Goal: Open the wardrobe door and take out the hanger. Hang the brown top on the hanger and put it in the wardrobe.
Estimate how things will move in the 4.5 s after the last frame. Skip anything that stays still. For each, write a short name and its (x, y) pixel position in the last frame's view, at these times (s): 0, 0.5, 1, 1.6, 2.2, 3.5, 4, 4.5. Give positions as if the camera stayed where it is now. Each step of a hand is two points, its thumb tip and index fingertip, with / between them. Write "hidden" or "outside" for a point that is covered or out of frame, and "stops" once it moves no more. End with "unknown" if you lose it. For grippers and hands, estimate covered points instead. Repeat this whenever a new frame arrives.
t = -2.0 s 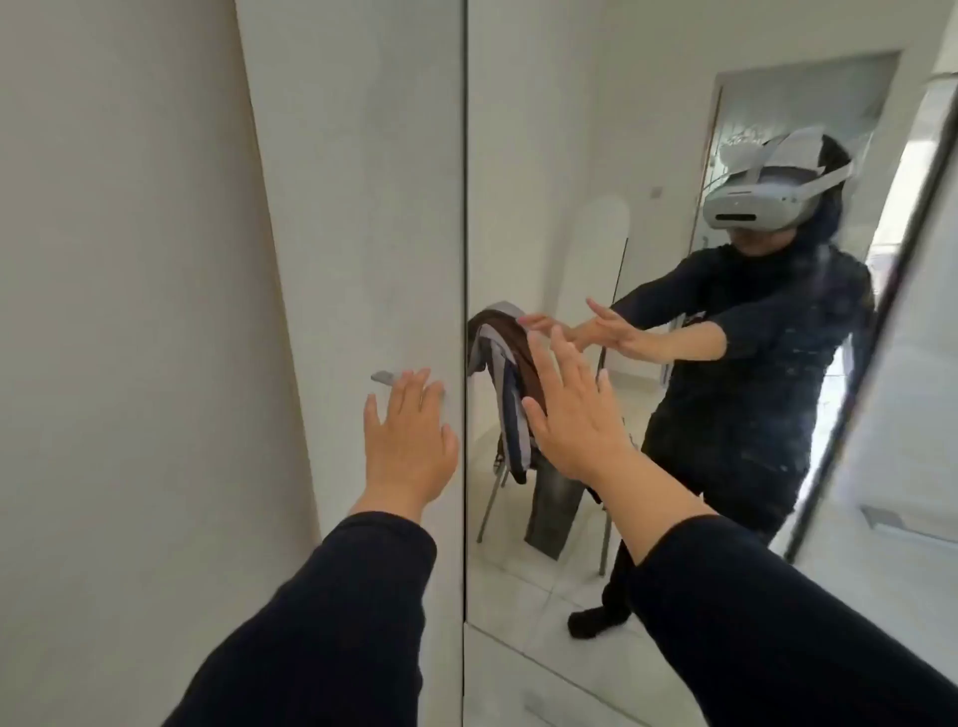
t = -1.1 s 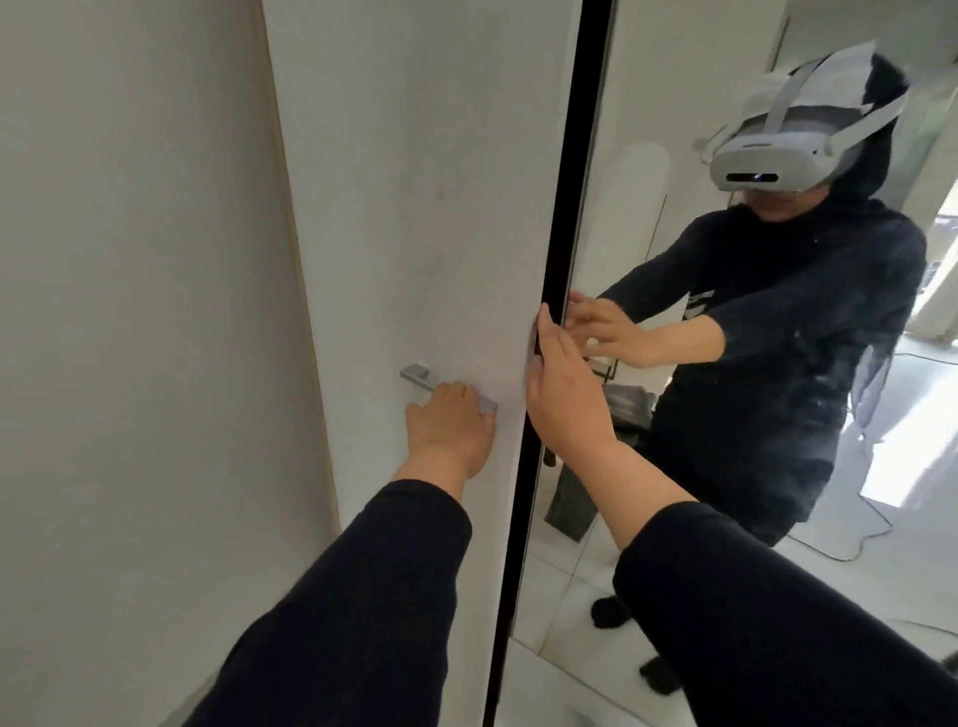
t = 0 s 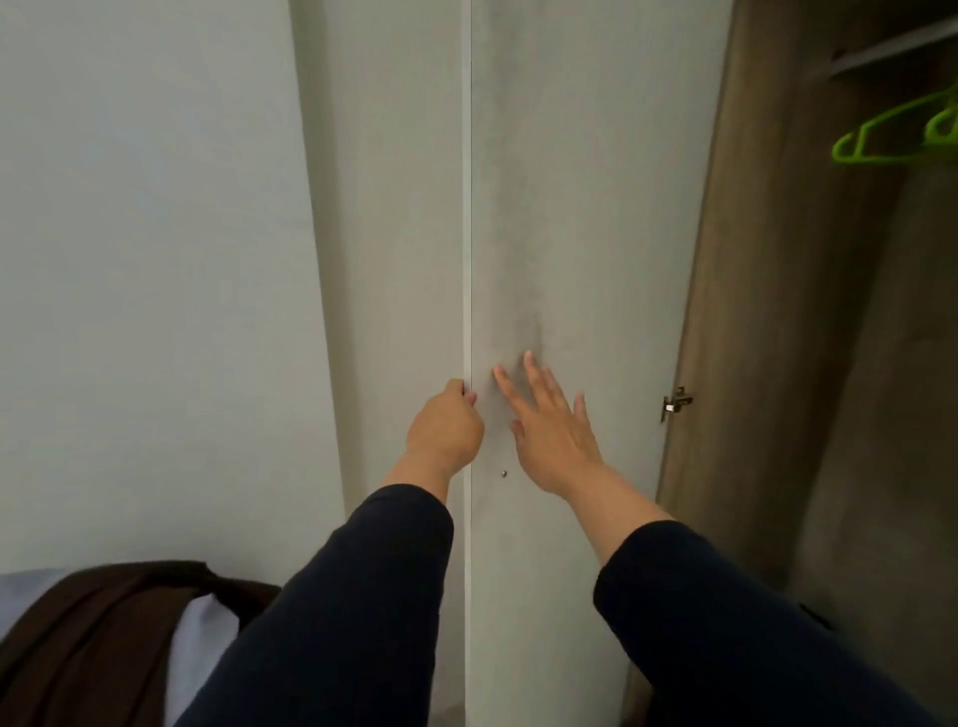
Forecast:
white wardrobe door: (576, 360) (538, 353) (557, 384) stops
green plastic hanger: (898, 132) (898, 132) (898, 132) (898, 132) (957, 113) (803, 379) (730, 464) (519, 547)
green plastic hanger: (943, 126) (943, 126) (943, 126) (943, 126) outside outside outside hidden
left hand: (466, 390)/(469, 406) (424, 359)/(429, 372) (519, 308)/(533, 274) (842, 201)/(845, 172) (933, 118)/(935, 124) (794, 416)/(799, 428) (695, 438)/(685, 427) (466, 528)/(450, 538)
right hand: (519, 416)/(504, 358) (482, 400)/(461, 341) (604, 369)/(574, 324) outside outside (803, 373)/(799, 374) (756, 463)/(745, 462) (563, 520)/(538, 530)

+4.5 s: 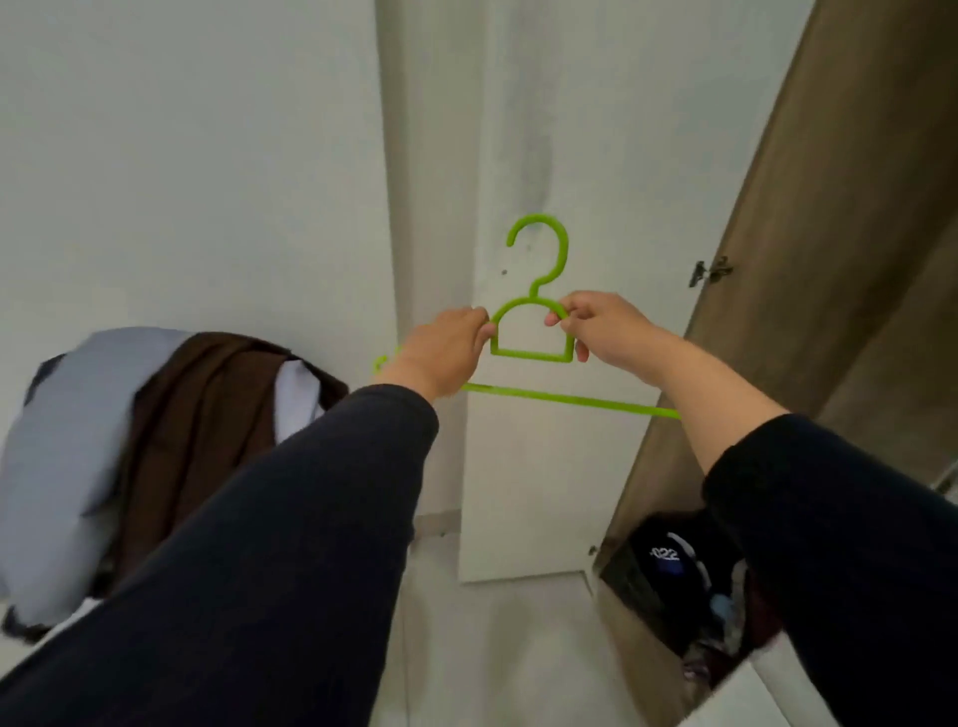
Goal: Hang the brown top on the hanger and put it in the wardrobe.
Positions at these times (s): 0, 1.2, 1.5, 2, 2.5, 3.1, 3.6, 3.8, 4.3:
green plastic hanger: (531, 345) (286, 363) (302, 341) (324, 337) (349, 297) (476, 276) (511, 268) (517, 270) (579, 320)
brown long-sleeved top: (202, 427) (236, 463) (226, 459) (247, 452) (310, 457) (362, 421) (387, 429) (395, 410) (419, 406)
left hand: (490, 320)/(477, 331) (209, 365)/(199, 354) (175, 357)/(184, 342) (243, 351)/(249, 363) (296, 307)/(292, 336) (410, 229)/(434, 282) (390, 245)/(410, 268) (380, 206)/(373, 227) (461, 214)/(444, 242)
right hand: (569, 318)/(547, 323) (281, 365)/(285, 337) (297, 350)/(291, 322) (277, 349)/(284, 357) (337, 346)/(318, 317) (434, 288)/(459, 287) (508, 310)/(501, 288) (509, 263)/(517, 297) (607, 295)/(597, 361)

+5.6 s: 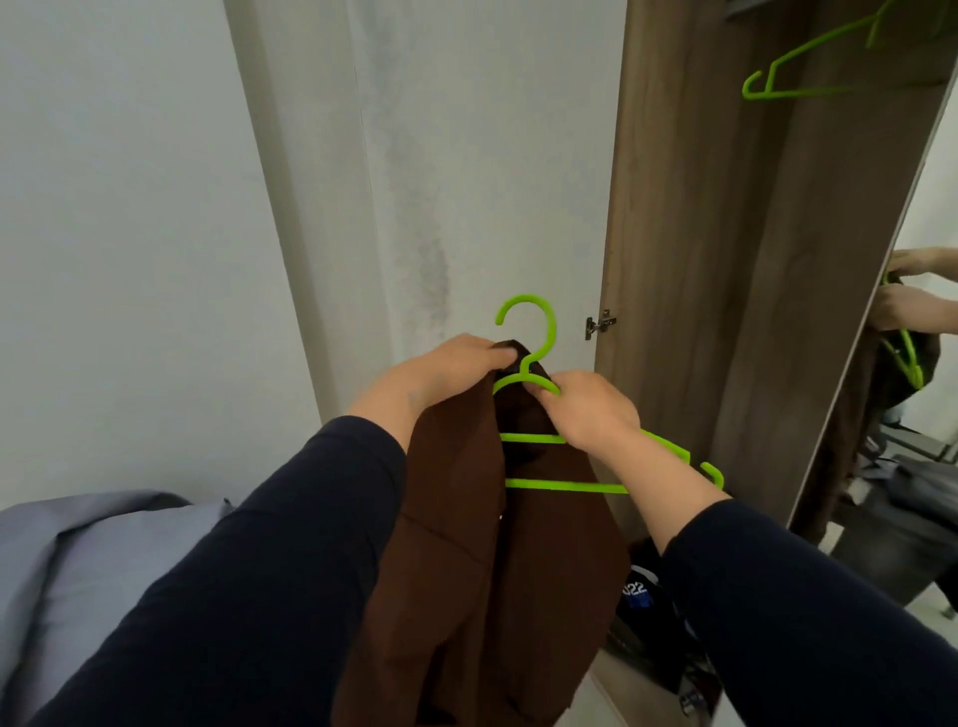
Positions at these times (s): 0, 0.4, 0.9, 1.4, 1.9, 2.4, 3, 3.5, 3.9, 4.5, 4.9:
green plastic hanger: (527, 427) (533, 406) (551, 380) (554, 399) (480, 365) (445, 352) (412, 337) (442, 355) (508, 329) (628, 326) (666, 319)
brown long-sleeved top: (494, 570) (494, 557) (503, 518) (504, 555) (466, 540) (432, 510) (463, 515) (462, 520) (509, 505) (593, 525) (653, 517)
left hand: (516, 352)/(514, 376) (420, 402)/(416, 379) (415, 318)/(406, 343) (537, 368)/(510, 363) (468, 325)/(431, 346) (421, 316)/(395, 324) (375, 310)/(348, 319) (416, 330)/(388, 343) (482, 298)/(463, 311) (535, 321)/(515, 341) (595, 307)/(578, 321)
right hand: (525, 373)/(545, 410) (559, 359)/(570, 390) (568, 328)/(580, 367) (544, 355)/(560, 382) (584, 387)/(587, 384) (597, 416)/(622, 435) (568, 369)/(566, 361) (572, 350)/(548, 343) (531, 319)/(535, 309) (642, 289)/(633, 283) (678, 281)/(666, 271)

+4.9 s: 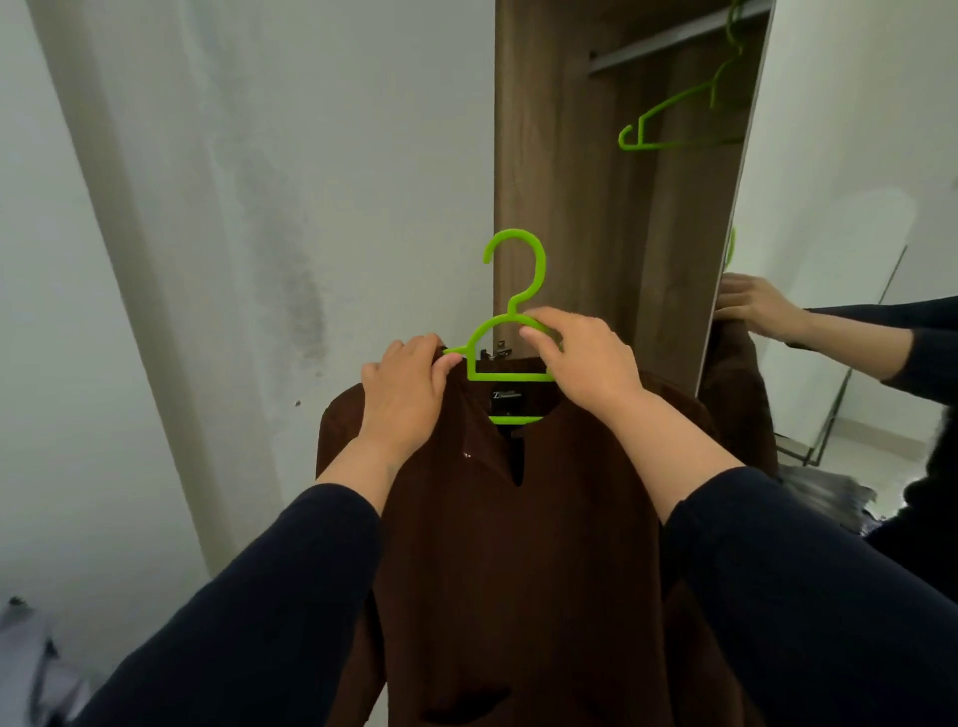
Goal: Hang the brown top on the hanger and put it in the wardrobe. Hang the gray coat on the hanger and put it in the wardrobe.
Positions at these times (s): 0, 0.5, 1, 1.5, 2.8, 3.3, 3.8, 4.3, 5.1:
green plastic hanger: (506, 363) (540, 302) (578, 261) (589, 181) (639, 103) stops
green plastic hanger: (707, 111) (707, 111) (707, 111) (707, 111) (705, 80) (669, 195) (630, 316) (573, 418) (123, 525)
brown long-sleeved top: (516, 570) (525, 453) (596, 380) (584, 285) (624, 247) (610, 280) stops
left hand: (452, 348)/(439, 362) (519, 293)/(530, 288) (616, 241)/(606, 248) (595, 183)/(596, 180) (637, 126)/(650, 112) (630, 233)/(638, 182) (627, 336)/(628, 295) (563, 424)/(539, 400) (49, 559)/(26, 504)
right hand: (528, 321)/(521, 310) (591, 299)/(601, 294) (670, 239)/(656, 244) (644, 113)/(651, 122) (710, 117)/(721, 103) (673, 227)/(677, 228) (654, 324)/(646, 326) (634, 445)/(656, 461) (134, 534)/(116, 534)

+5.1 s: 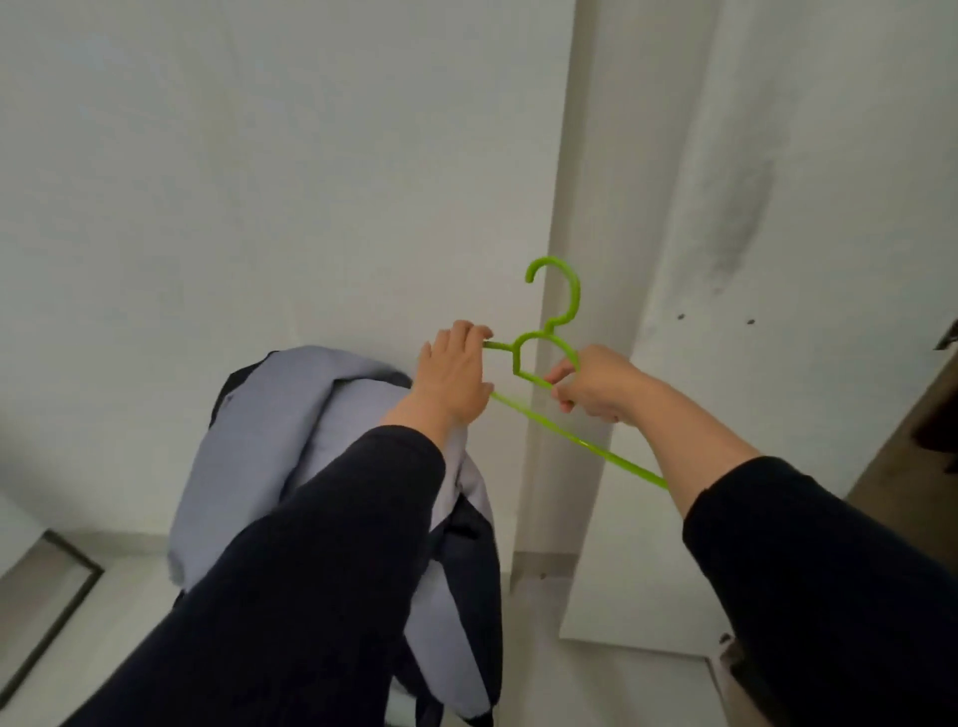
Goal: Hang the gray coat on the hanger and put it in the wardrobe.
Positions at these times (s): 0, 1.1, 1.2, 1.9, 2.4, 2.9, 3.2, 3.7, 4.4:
green plastic hanger: (542, 378) (458, 393) (461, 385) (534, 364) (768, 348) outside outside outside outside
gray and navy coat: (314, 450) (377, 490) (381, 505) (421, 526) (645, 583) (782, 696) (789, 672) (788, 647) (929, 721)
left hand: (491, 381)/(485, 333) (357, 371)/(361, 389) (372, 400)/(364, 420) (420, 411)/(433, 385) (615, 441)/(616, 428) (756, 369)/(758, 391) (830, 393)/(826, 412) (935, 409)/(916, 431) (893, 456)/(910, 427)
right hand: (558, 390)/(542, 384) (441, 380)/(438, 401) (440, 363)/(435, 392) (512, 391)/(496, 389) (727, 387)/(702, 400) outside outside outside outside

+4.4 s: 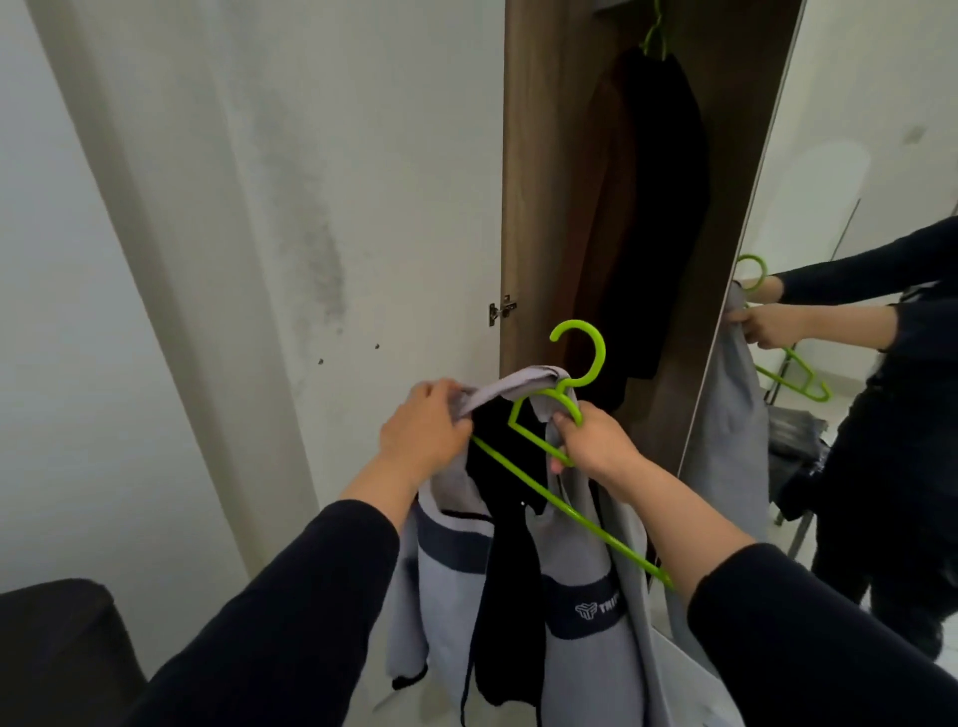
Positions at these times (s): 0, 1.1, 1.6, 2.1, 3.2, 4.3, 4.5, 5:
green plastic hanger: (539, 435) (527, 399) (490, 364) (515, 321) (609, 342) (672, 226) (676, 209) (637, 158)
brown long-sleeved top: (636, 217) (636, 217) (636, 217) (636, 217) (636, 217) (636, 217) (636, 217) (593, 124)
gray and navy coat: (516, 570) (503, 550) (503, 523) (519, 493) (580, 516) (654, 370) (652, 346) (619, 277)
left hand: (463, 413)/(467, 389) (506, 358)/(491, 360) (464, 334)/(446, 327) (493, 300)/(463, 305) (534, 305)/(531, 316) (643, 216)/(640, 221) (659, 204)/(669, 194) (662, 114)/(688, 76)
right hand: (553, 410)/(555, 429) (603, 422)/(617, 433) (698, 426)/(669, 416) (586, 315)/(579, 305) (652, 298)/(622, 236) (764, 212)/(777, 206) (742, 185)/(755, 178) (704, 135)/(707, 126)

